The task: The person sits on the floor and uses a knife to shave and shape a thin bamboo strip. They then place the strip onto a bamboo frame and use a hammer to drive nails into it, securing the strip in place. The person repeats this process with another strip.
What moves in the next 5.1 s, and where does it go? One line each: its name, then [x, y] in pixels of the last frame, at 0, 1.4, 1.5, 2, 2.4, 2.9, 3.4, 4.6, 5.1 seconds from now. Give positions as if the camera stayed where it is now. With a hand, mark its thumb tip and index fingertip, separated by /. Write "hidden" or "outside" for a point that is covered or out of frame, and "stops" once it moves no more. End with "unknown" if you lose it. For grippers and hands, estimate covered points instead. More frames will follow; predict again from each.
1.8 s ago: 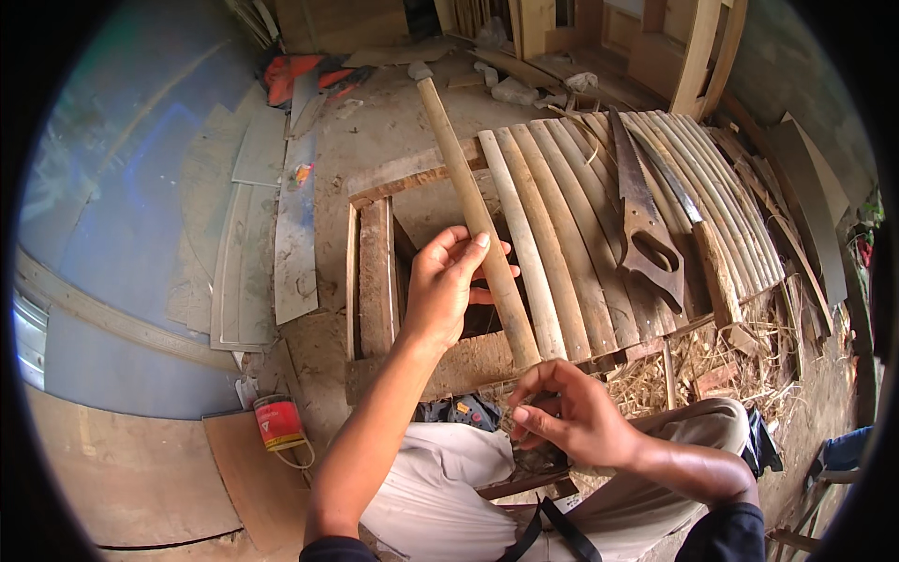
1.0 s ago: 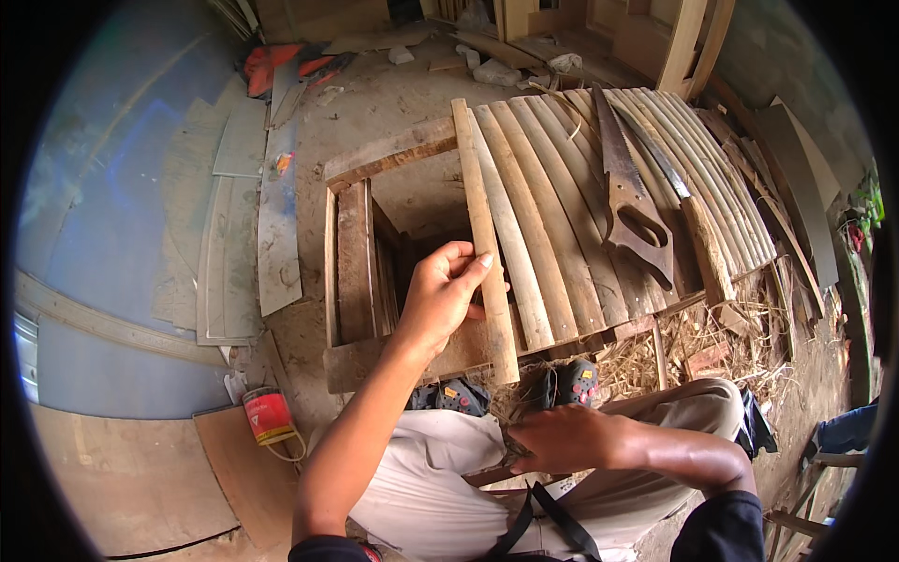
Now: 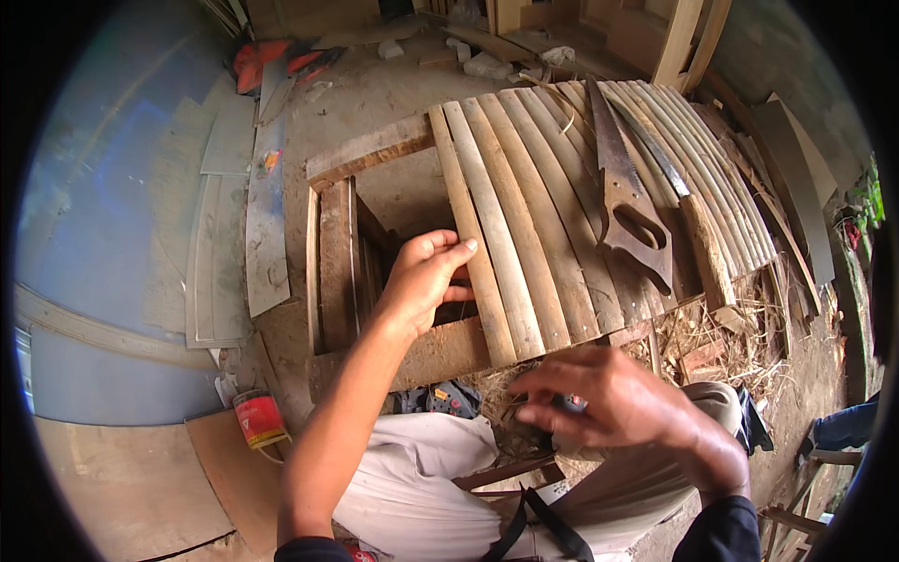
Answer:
claw hammer with wooden handle: hidden hidden hidden hidden hidden [725, 520] [588, 507] [652, 445] outside
left hand: [474, 239]/[476, 242] [477, 240]/[481, 246] [479, 243]/[482, 248] [481, 242]/[480, 250] [451, 235]/[435, 226] [703, 438]/[705, 435] [654, 425]/[651, 417] [660, 447]/[667, 432] [324, 549]/[320, 529]
right hand: [536, 415]/[530, 390] [551, 347]/[552, 326] [550, 346]/[550, 325] [546, 328]/[549, 317] [547, 323]/[551, 311] [665, 404]/[654, 416] [591, 491]/[598, 497] [641, 411]/[633, 413] [505, 513]/[491, 464]

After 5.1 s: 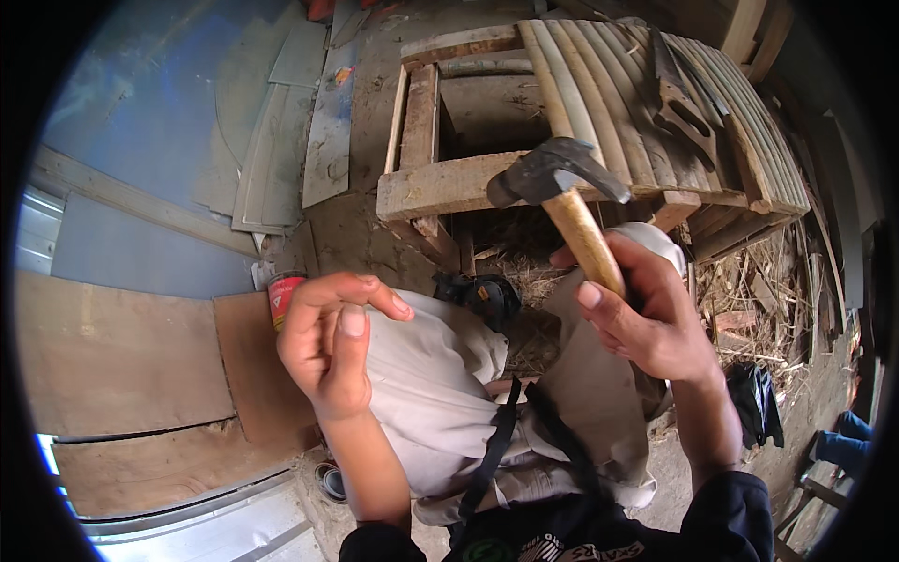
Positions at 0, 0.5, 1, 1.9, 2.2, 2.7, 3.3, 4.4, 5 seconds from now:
claw hammer with wooden handle: [590, 246] [539, 287] [575, 321] [681, 330] [677, 319] [617, 331] [576, 329] [575, 308] [571, 319]
small dark plastic bag: [485, 298] [485, 298] [474, 301] [585, 314] [571, 301] [552, 302] [554, 298] [552, 295] [546, 304]
left hand: [359, 304]/[365, 274] [450, 309]/[452, 303] [506, 324]/[499, 317] [572, 324]/[562, 318] [549, 279]/[552, 283] [528, 275]/[513, 263] [548, 298]/[550, 290] [547, 305]/[545, 311] [540, 308]/[544, 307]
right hand: [579, 283]/[560, 256] [544, 313]/[540, 304] [576, 344]/[587, 330] [672, 345]/[672, 353] [668, 338]/[670, 346] [614, 341]/[622, 356] [562, 312]/[564, 328] [562, 290]/[558, 311] [555, 304]/[553, 318]

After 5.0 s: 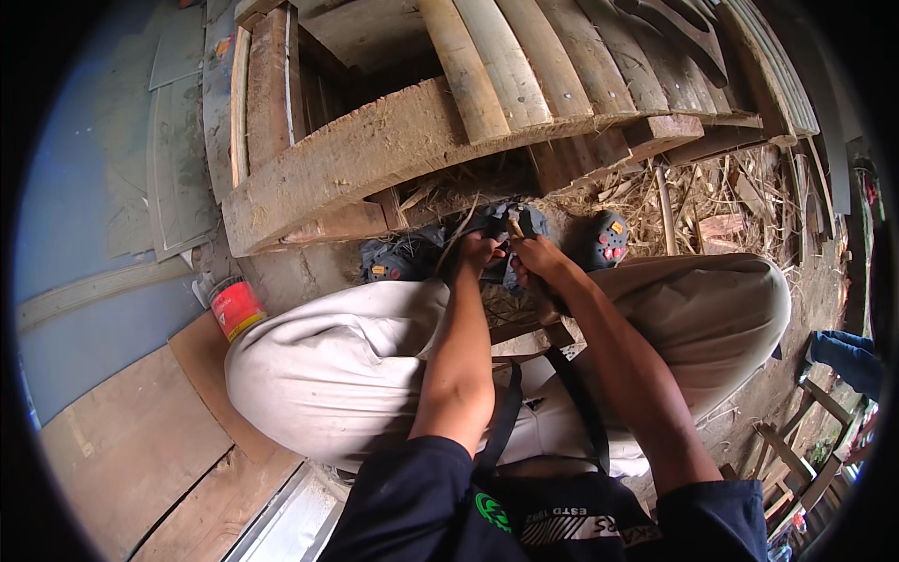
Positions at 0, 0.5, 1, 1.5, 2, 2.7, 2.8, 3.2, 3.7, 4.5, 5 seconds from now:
claw hammer with wooden handle: [531, 264] [523, 281] [556, 257] [548, 251] [549, 248] [541, 248] [539, 243] [543, 241] [550, 238] [543, 253] [611, 309]
small dark plastic bag: [500, 235] [506, 231] [517, 225] [517, 225] [518, 224] [506, 223] [506, 217] [506, 216] [513, 220] [504, 234] [504, 234]
small metal nail: hidden hidden hidden hidden hidden hidden hidden [496, 226] [494, 204] [479, 79] [493, 97]
left hand: [495, 241]/[499, 238] [486, 212]/[487, 209] [499, 225]/[502, 217] [502, 233]/[498, 216] [501, 228]/[503, 218] [498, 228]/[499, 222] [498, 227]/[499, 221] [496, 223]/[492, 211] [495, 225]/[507, 216] [476, 97]/[478, 79] [471, 113]/[482, 103]
right hand: [510, 240]/[510, 256] [493, 256]/[506, 286] [543, 234]/[543, 253] [530, 234]/[537, 254] [533, 232]/[537, 253] [525, 231]/[524, 249] [527, 230]/[523, 248] [527, 239]/[527, 249] [535, 229]/[534, 239] [527, 258]/[549, 258] [606, 329]/[613, 317]

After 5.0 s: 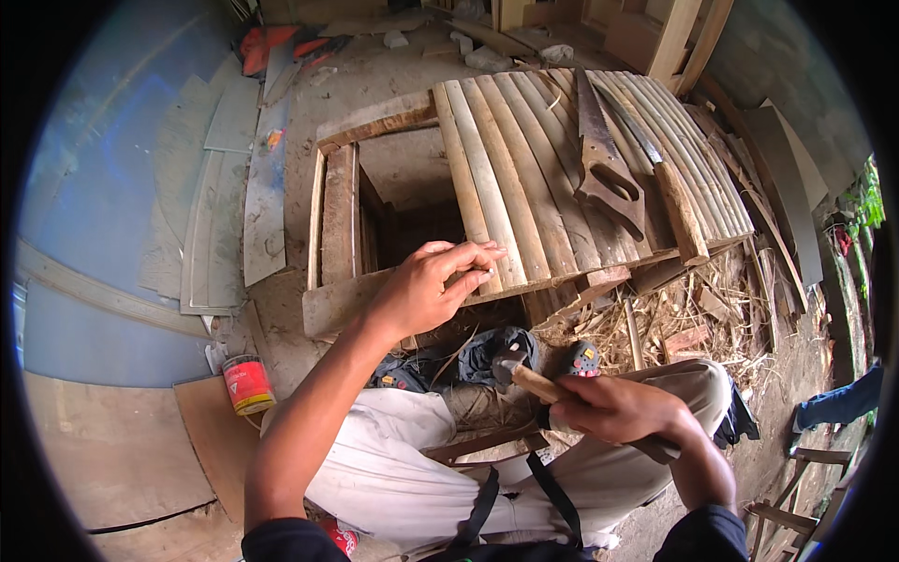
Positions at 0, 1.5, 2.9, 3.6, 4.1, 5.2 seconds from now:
claw hammer with wooden handle: [565, 398] [578, 299] [569, 306] [551, 314] [557, 316] [549, 319]
left hand: [481, 272]/[488, 266] [478, 265]/[477, 250] [486, 282]/[480, 272] [489, 284]/[484, 279] stops
right hand: [560, 408]/[568, 405] [575, 309]/[553, 301] [567, 322]/[558, 302] [551, 337]/[550, 305] [550, 343]/[551, 308] [548, 344]/[552, 308]

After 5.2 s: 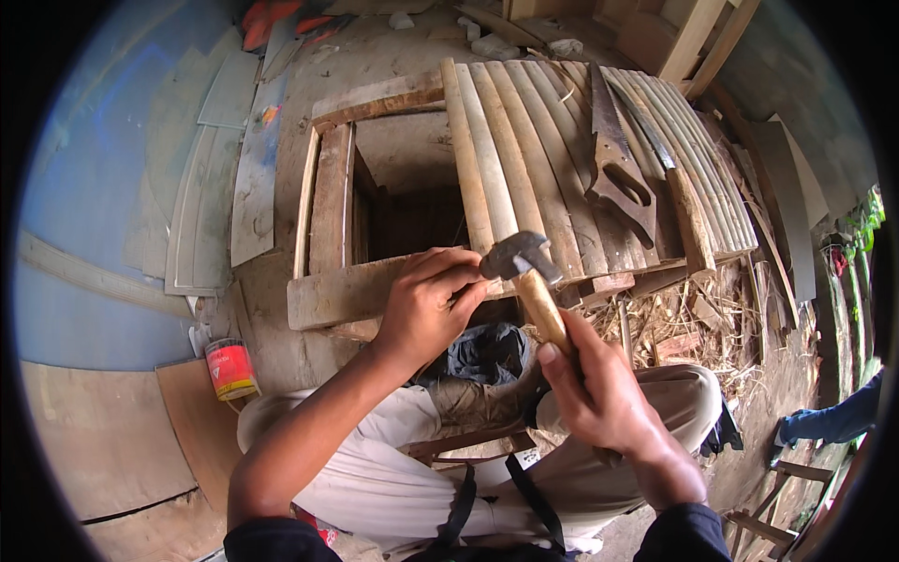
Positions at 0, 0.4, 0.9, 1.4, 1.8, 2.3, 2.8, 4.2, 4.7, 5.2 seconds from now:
claw hammer with wooden handle: [552, 326] [610, 306] [590, 327] [568, 324] [561, 324] [555, 328] [555, 329] [573, 333] [561, 332] [580, 342]
left hand: [484, 282]/[481, 277] [476, 253]/[467, 239] [487, 208]/[482, 196] [492, 209]/[489, 197] [493, 206]/[489, 195] [489, 202]/[488, 189] [489, 204]/[486, 190] [488, 201]/[479, 184] [491, 205]/[487, 188] [492, 204]/[487, 187]
right hand: [550, 353]/[555, 314] [632, 313]/[581, 278] [600, 366]/[569, 323] [575, 373]/[572, 318] [567, 378]/[569, 323] [562, 381]/[564, 325] [563, 380]/[566, 327] [565, 381]/[576, 319] [563, 386]/[579, 325] [562, 380]/[566, 364]

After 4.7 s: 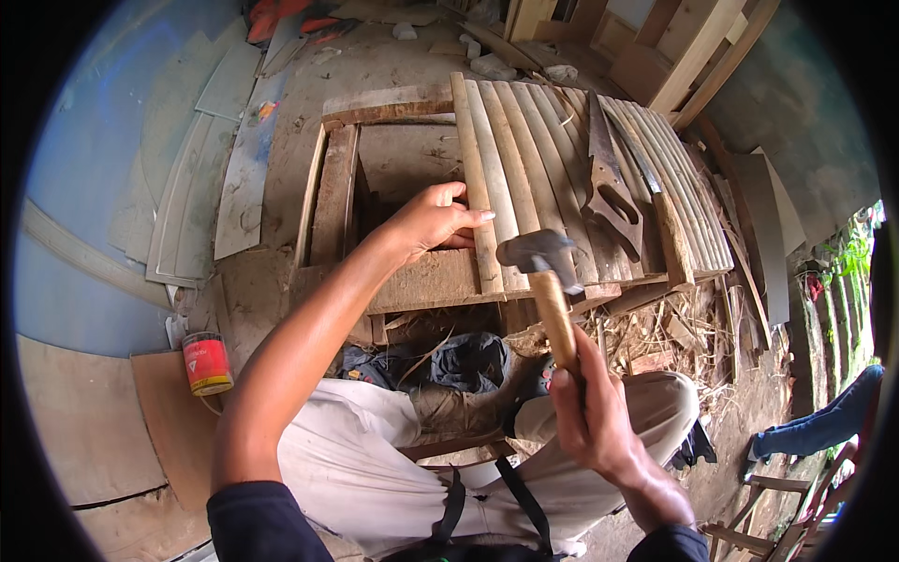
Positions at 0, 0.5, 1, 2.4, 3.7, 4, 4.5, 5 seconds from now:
claw hammer with wooden handle: [559, 330] [574, 341] [605, 349] [540, 338] [542, 361] [579, 333] [567, 330] [574, 327]
right hand: [560, 380]/[576, 324] [559, 375]/[559, 363] [569, 386]/[570, 365] [554, 370]/[556, 376] [544, 396]/[554, 389] [570, 394]/[565, 388] [557, 376]/[555, 383] [558, 369]/[560, 375]

